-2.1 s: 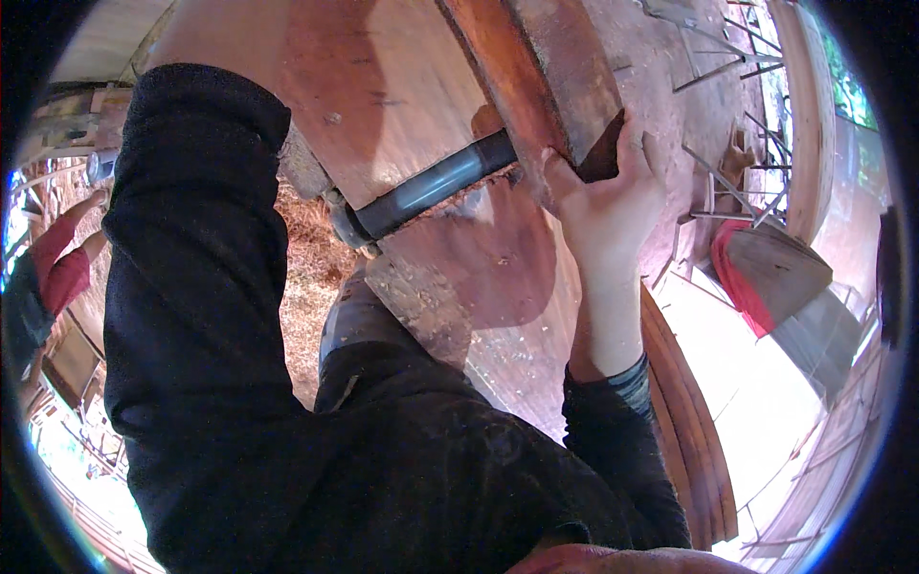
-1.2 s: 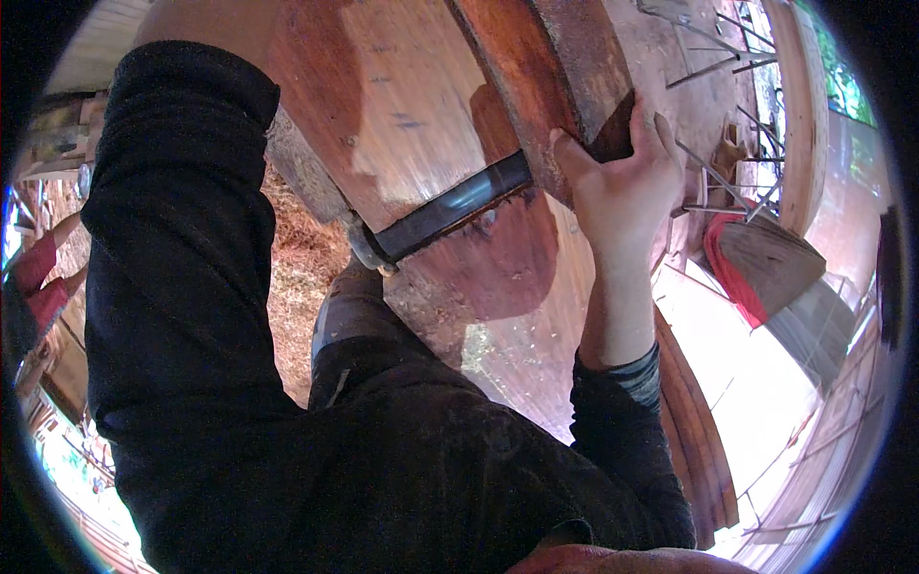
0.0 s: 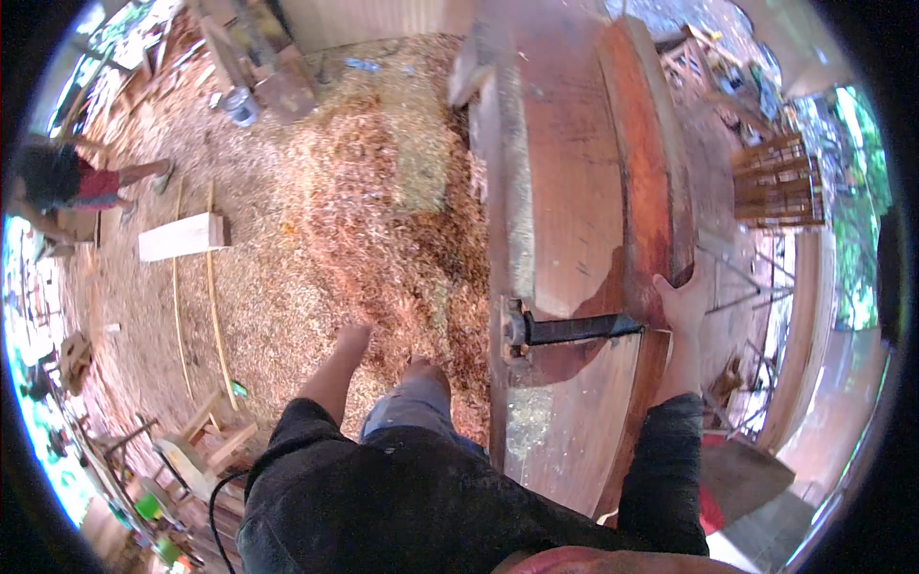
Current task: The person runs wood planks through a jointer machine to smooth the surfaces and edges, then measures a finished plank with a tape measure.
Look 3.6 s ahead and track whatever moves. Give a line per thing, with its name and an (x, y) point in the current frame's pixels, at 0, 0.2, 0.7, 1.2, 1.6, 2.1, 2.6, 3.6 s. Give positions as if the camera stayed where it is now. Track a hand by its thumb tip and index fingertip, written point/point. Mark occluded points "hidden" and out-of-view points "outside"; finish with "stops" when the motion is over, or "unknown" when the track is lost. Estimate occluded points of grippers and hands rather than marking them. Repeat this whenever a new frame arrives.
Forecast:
planed pale wood plank: (646, 172) (630, 175) (524, 327) (569, 382) (570, 384) (507, 437) (477, 519) (525, 516)
left hand: (368, 334)/(368, 332) (364, 393)/(362, 390) (454, 403)/(490, 412) (541, 493)/(569, 498) (536, 372)/(524, 388) (553, 410)/(560, 428) (526, 535)/(507, 525) (467, 506)/(465, 497)
right hand: (657, 272)/(688, 253) (627, 287)/(663, 273) (518, 465)/(515, 444) (513, 539)/(563, 531) (511, 525)/(556, 526) outside/(492, 571) outside/(393, 566) (434, 550)/(429, 539)

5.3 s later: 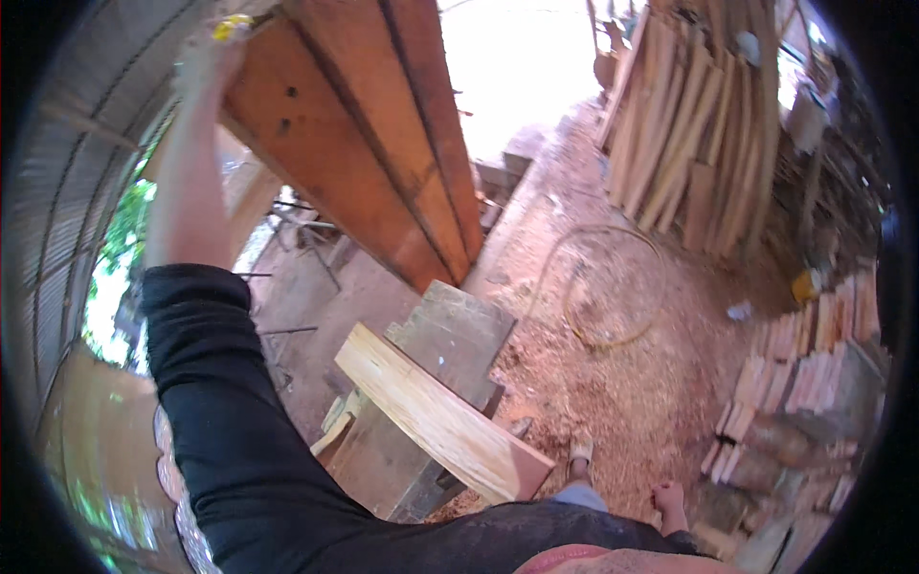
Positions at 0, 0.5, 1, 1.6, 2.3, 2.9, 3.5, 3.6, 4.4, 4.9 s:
yellow tape measure: (228, 27) hidden hidden (483, 501) (429, 528) (440, 543) (358, 462) (351, 451) (357, 462) (367, 459)
right hand: (653, 479)/(652, 484) (645, 532)/(641, 541) (633, 425)/(638, 420) (489, 501)/(494, 487) (575, 435)/(589, 428) (641, 450)/(643, 453) (638, 447)/(642, 451) (643, 454)/(648, 457) (645, 461)/(648, 462) (644, 480)/(650, 487)

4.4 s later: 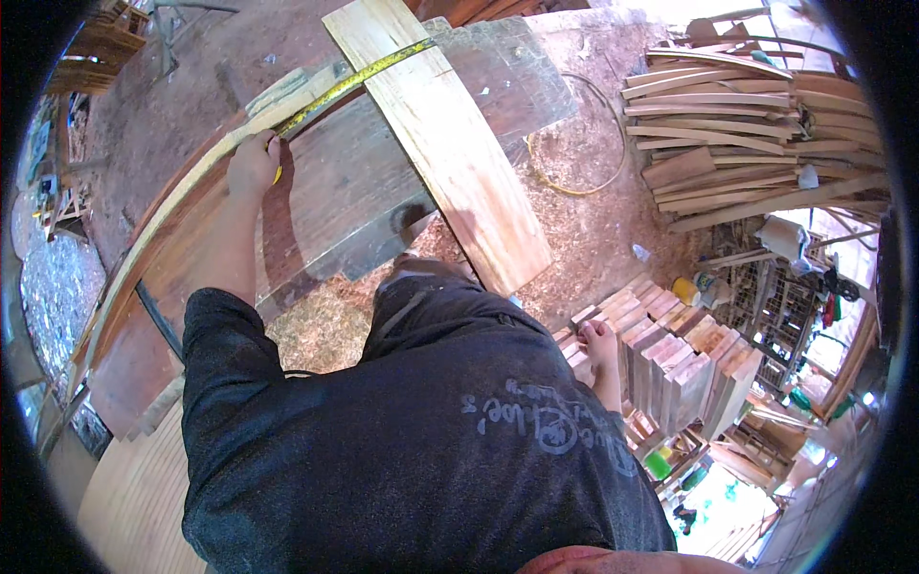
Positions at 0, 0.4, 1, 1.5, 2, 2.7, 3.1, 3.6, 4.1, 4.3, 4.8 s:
planed pale wood plank: (441, 139) (441, 139) (441, 139) (441, 139) (441, 139) (447, 167) (463, 219) (593, 318) (488, 489) (464, 508) (400, 523)
right hand: (583, 319)/(581, 322) (552, 332)/(554, 343) (530, 333)/(527, 337) (458, 364)/(453, 367) (523, 301)/(511, 303) (526, 265)/(522, 257) (533, 335)/(529, 320) (488, 423)/(491, 423) (434, 504)/(446, 523) (421, 528)/(429, 544) (394, 531)/(380, 538)

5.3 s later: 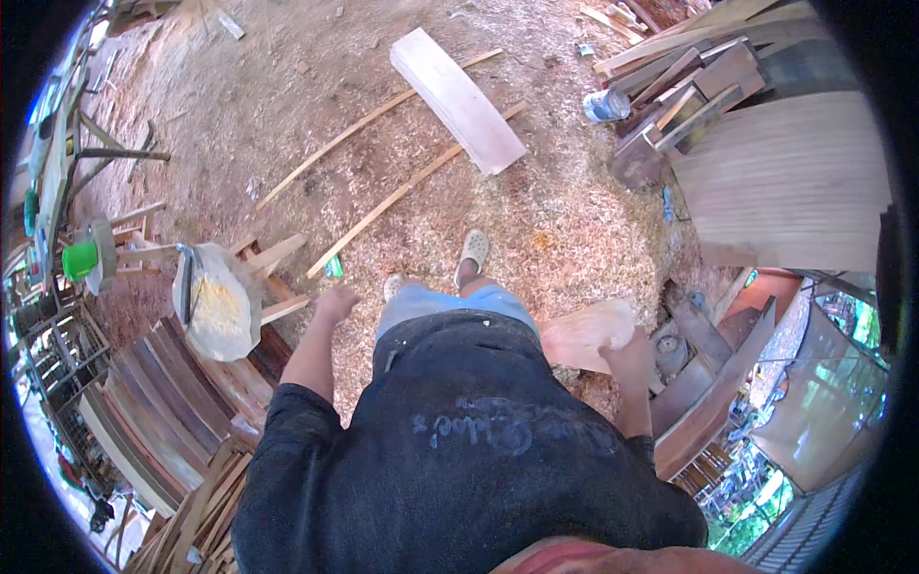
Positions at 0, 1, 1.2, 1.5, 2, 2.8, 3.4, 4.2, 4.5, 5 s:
planed pale wood plank: (582, 339) (485, 100) (476, 118) (465, 121) (459, 105) (456, 108) (454, 109) (447, 96) stops
left hand: (356, 295)/(351, 292) (447, 232)/(421, 218) (456, 237)/(428, 214) (460, 231)/(437, 206) (451, 220)/(430, 193) (439, 93)/(422, 105) (428, 87)/(430, 93) (498, 190)/(491, 184) (448, 143)/(436, 142) (413, 292)/(404, 296)
right hand: (606, 342)/(630, 326) (537, 159)/(540, 161) (528, 183)/(529, 191) (514, 183)/(513, 190) (499, 160)/(501, 165) (511, 154)/(506, 163) (505, 151)/(499, 162) (528, 190)/(531, 199) (561, 164)/(565, 173) (541, 150)/(551, 157)

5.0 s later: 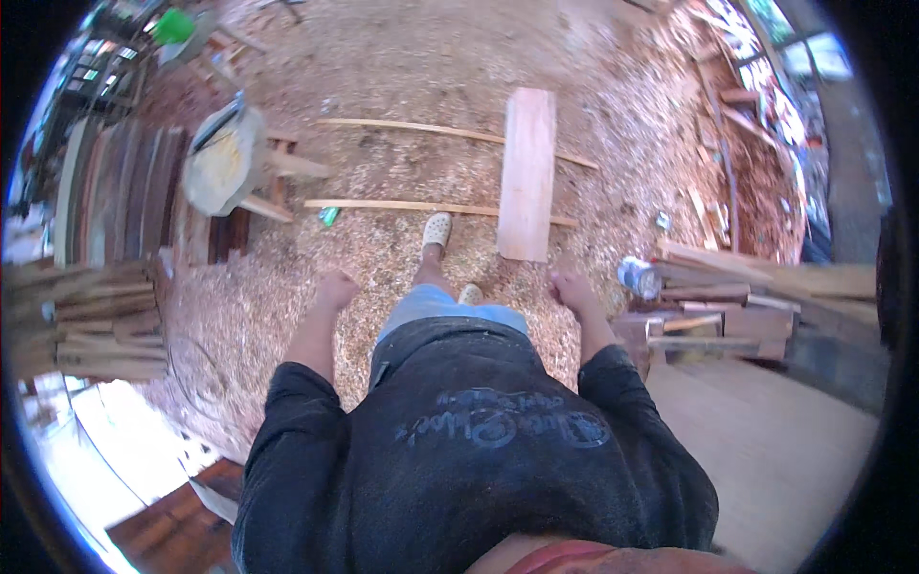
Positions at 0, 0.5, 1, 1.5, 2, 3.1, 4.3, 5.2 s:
rough brown wood plank: hidden (221, 202) (221, 202) (221, 202) (221, 202) (223, 207) (136, 204) (147, 216)
left hand: (364, 281)/(356, 278) (365, 313)/(364, 308) (275, 337)/(277, 335) (232, 325)/(235, 325) (191, 262)/(193, 261) (219, 248)/(213, 249) (130, 237)/(137, 234) (189, 324)/(196, 326)
right hand: (552, 274)/(555, 285) (529, 285)/(536, 292) (369, 223)/(378, 226) (319, 224)/(326, 222) (211, 243)/(221, 242) (223, 241)/(240, 242) (136, 212)/(129, 187) (136, 218)/(127, 206)

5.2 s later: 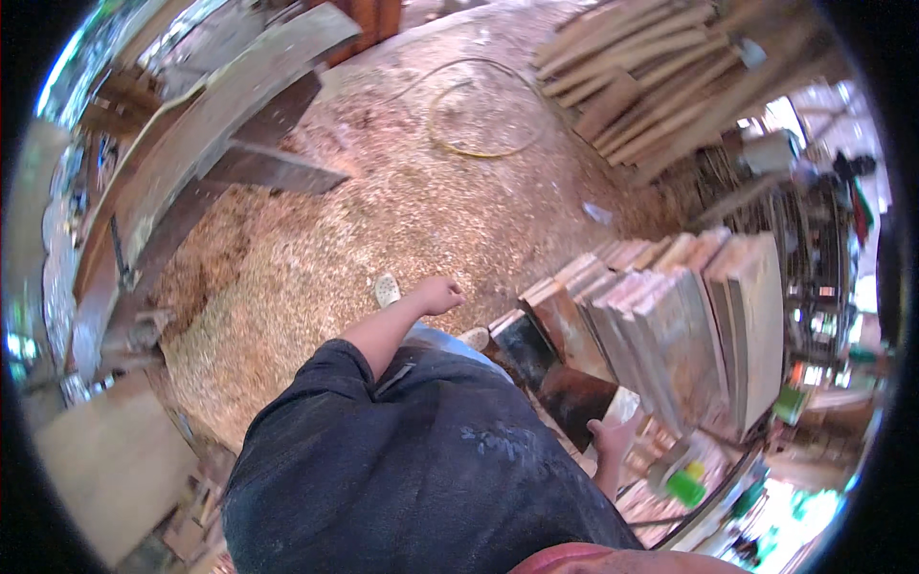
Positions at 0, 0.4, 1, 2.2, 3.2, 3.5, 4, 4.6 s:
rough brown wood plank: (586, 405) (445, 299) (298, 141) (217, 120) (157, 32) (172, 80) (150, 112) (138, 150)
left hand: (458, 296)/(452, 291) (418, 267)/(418, 290) (268, 167)/(286, 172) (208, 157)/(213, 171) (262, 171)/(262, 184) (189, 148)/(178, 163) unknown
right hand: (594, 417)/(626, 406) (473, 336)/(488, 290) (401, 78)/(365, 56) (311, 55)/(315, 64) outside (270, 69)/(253, 70) (243, 90)/(224, 91) (195, 122)/(182, 120)

